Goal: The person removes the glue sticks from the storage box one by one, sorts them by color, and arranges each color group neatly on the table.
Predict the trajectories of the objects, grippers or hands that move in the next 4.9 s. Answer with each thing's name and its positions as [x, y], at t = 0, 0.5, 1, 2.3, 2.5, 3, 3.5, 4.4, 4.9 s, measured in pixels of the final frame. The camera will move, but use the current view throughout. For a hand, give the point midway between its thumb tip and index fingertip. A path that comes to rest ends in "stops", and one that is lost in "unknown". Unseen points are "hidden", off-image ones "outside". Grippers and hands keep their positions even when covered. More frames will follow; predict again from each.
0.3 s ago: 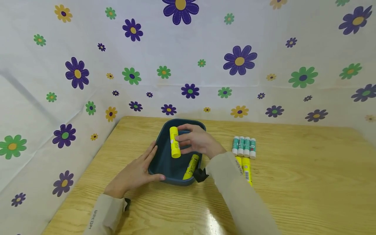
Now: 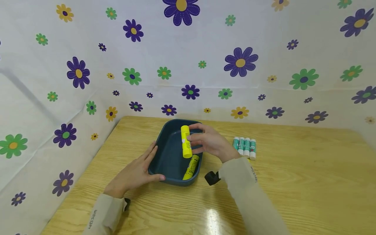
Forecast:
yellow glue stick: [186, 142] [213, 139] [238, 149] [268, 171] [266, 173] [262, 175] [260, 177] [258, 181] [258, 181]
right hand: [189, 132] [211, 131] [234, 138] [262, 159] [260, 160] [257, 163] [254, 164] [257, 158] [250, 133]

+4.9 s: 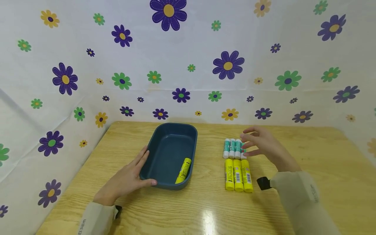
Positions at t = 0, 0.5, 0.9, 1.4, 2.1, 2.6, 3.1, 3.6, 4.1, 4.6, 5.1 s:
yellow glue stick: [184, 170] [184, 170] [184, 170] [184, 170] [171, 169] [158, 169] [153, 168] [152, 166] [150, 161] [150, 163] [161, 153]
right hand: [240, 133] [206, 128] [187, 134] [171, 144] [177, 141] [171, 148] [160, 154] [152, 161] [155, 154] [154, 154] [165, 144]

